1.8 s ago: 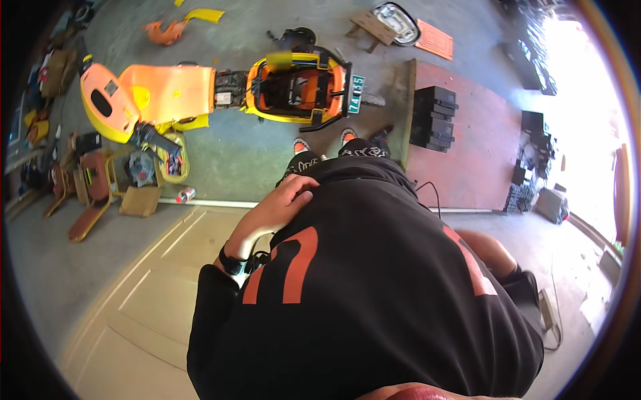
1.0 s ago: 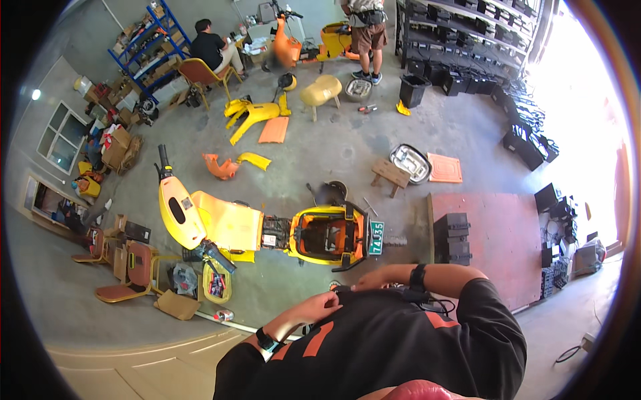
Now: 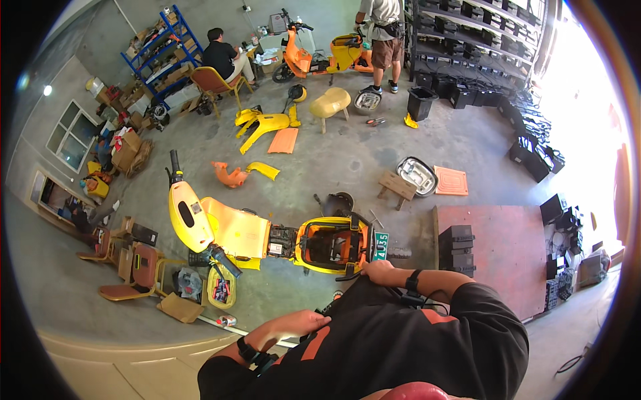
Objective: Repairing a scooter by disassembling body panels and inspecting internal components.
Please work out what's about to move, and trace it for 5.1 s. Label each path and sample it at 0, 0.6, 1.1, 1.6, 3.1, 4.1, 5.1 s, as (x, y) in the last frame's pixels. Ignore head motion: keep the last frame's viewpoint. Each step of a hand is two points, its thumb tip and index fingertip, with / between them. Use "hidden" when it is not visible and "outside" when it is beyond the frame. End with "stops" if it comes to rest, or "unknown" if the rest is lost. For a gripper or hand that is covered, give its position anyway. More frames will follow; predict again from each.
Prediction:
left hand: (331, 320)/(321, 332) (325, 327)/(326, 335) (317, 327)/(320, 337) (319, 323)/(320, 336) (322, 312)/(329, 325) (331, 313)/(328, 326) (321, 318)/(316, 327)
right hand: (364, 274)/(366, 269) (367, 278)/(372, 275) (367, 280)/(371, 277) (370, 276)/(376, 272) (417, 316)/(412, 313) (360, 306)/(363, 308) (318, 335)/(310, 337)

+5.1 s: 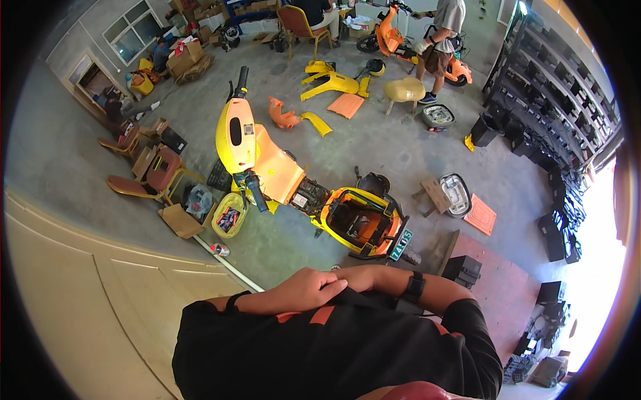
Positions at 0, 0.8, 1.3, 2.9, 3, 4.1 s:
left hand: (345, 285)/(332, 291) (339, 295)/(331, 295) (321, 245)/(326, 245) (399, 225)/(396, 228) (398, 224)/(395, 228) (428, 237)/(425, 237)
right hand: (330, 301)/(319, 299) (330, 263)/(334, 262) (348, 232)/(349, 224) (380, 274)/(383, 283) (379, 274)/(383, 283) (384, 265)/(384, 281)

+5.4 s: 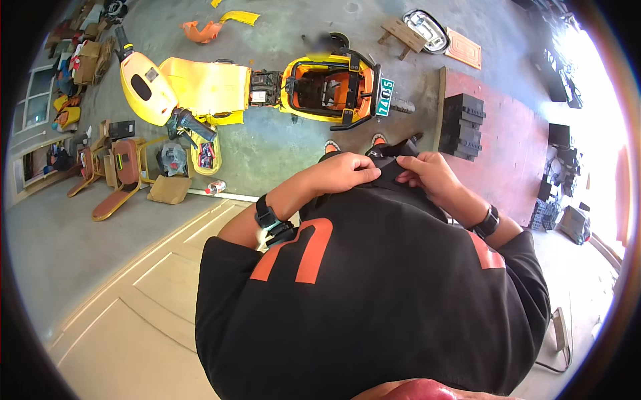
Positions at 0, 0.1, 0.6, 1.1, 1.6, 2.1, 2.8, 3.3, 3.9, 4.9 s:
left hand: (380, 173)/(374, 180) (378, 172)/(372, 183) (383, 169)/(363, 178) (390, 170)/(374, 183) (368, 174)/(361, 170) (364, 181)/(365, 177) (391, 191)/(371, 178) (393, 209)/(385, 190) (349, 159)/(339, 174) (348, 116)/(339, 113)
right hand: (400, 156)/(402, 170) (402, 156)/(404, 169) (415, 146)/(414, 154) (433, 150)/(431, 157) (429, 162)/(431, 173) (386, 174)/(384, 167) (383, 151)/(394, 146) (428, 160)/(439, 164) (417, 148)/(425, 153) (439, 170)/(439, 171)

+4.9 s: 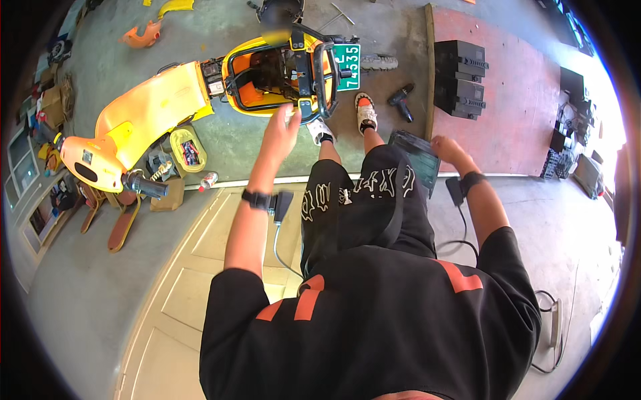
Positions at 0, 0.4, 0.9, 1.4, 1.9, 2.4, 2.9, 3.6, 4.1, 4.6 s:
scooter handlebar with yellow-orange cowl: (92, 164) (92, 164) (92, 164) (92, 164) (92, 164) (92, 164) (92, 164) (101, 161) (106, 144) (104, 147)
left hand: (301, 116)/(291, 110) (310, 99)/(318, 101) (278, 123)/(276, 129) (281, 139)/(281, 141) (261, 139)/(263, 143) (249, 173)/(247, 178) (163, 161)/(150, 186) (146, 201)/(126, 204) (116, 213)/(100, 203) (116, 210)/(101, 206)
right hand: (433, 143)/(433, 142) (444, 118)/(441, 120) (436, 182)/(445, 172) (460, 170)/(459, 164) (460, 112)/(464, 97) (440, 73)/(440, 64) (442, 78)/(438, 59) (442, 150)/(444, 137) (434, 139)/(433, 135) (400, 138)/(401, 135)

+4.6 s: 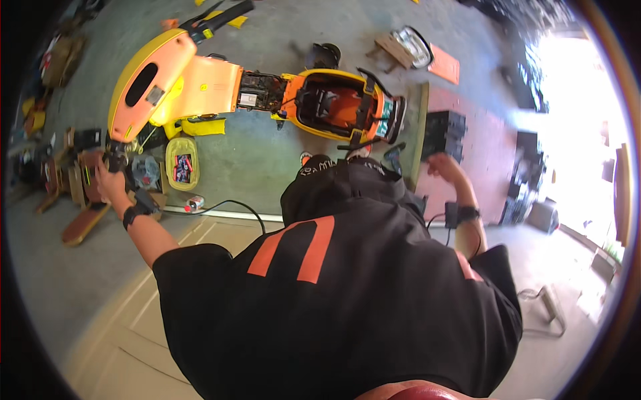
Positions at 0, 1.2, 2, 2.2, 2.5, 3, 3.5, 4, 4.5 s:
left hand: (115, 170)/(99, 154) (405, 216)/(384, 208) (413, 212)/(393, 211) (415, 194)/(416, 198) (422, 178)/(424, 186) (420, 170)/(421, 171) (417, 171)/(412, 187) (426, 179)/(418, 186) (416, 179)/(402, 197)
right hand: (429, 166)/(428, 166) (415, 201)/(423, 204) (433, 195)/(441, 181) (426, 219)/(425, 192) (428, 207)/(424, 176) (437, 191)/(432, 172) (433, 197)/(427, 178) (430, 191)/(426, 174) (417, 200)/(420, 191)

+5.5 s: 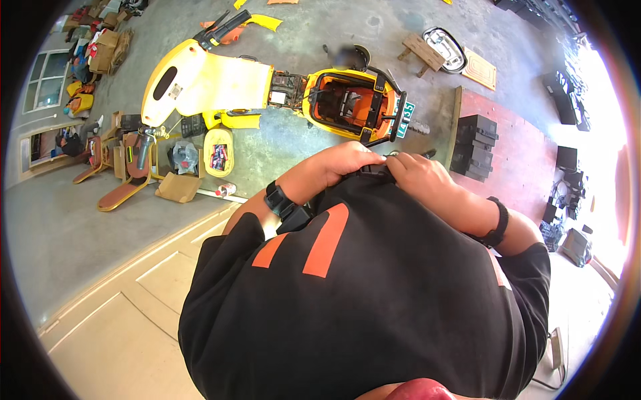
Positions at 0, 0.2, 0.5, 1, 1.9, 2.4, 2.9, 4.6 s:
left hand: (382, 158)/(384, 169) (380, 157)/(384, 168) (384, 156)/(383, 172) (380, 191)/(366, 175) (371, 180)/(361, 174) (365, 165)/(361, 163) (359, 176)/(365, 183) (365, 92)/(360, 87)
right hand: (401, 178)/(397, 168) (391, 178)/(385, 165) (391, 185)/(382, 167) (385, 185)/(384, 177) (380, 177)/(386, 176) (377, 179)/(382, 173) (382, 188)/(384, 178) (408, 209)/(418, 199)

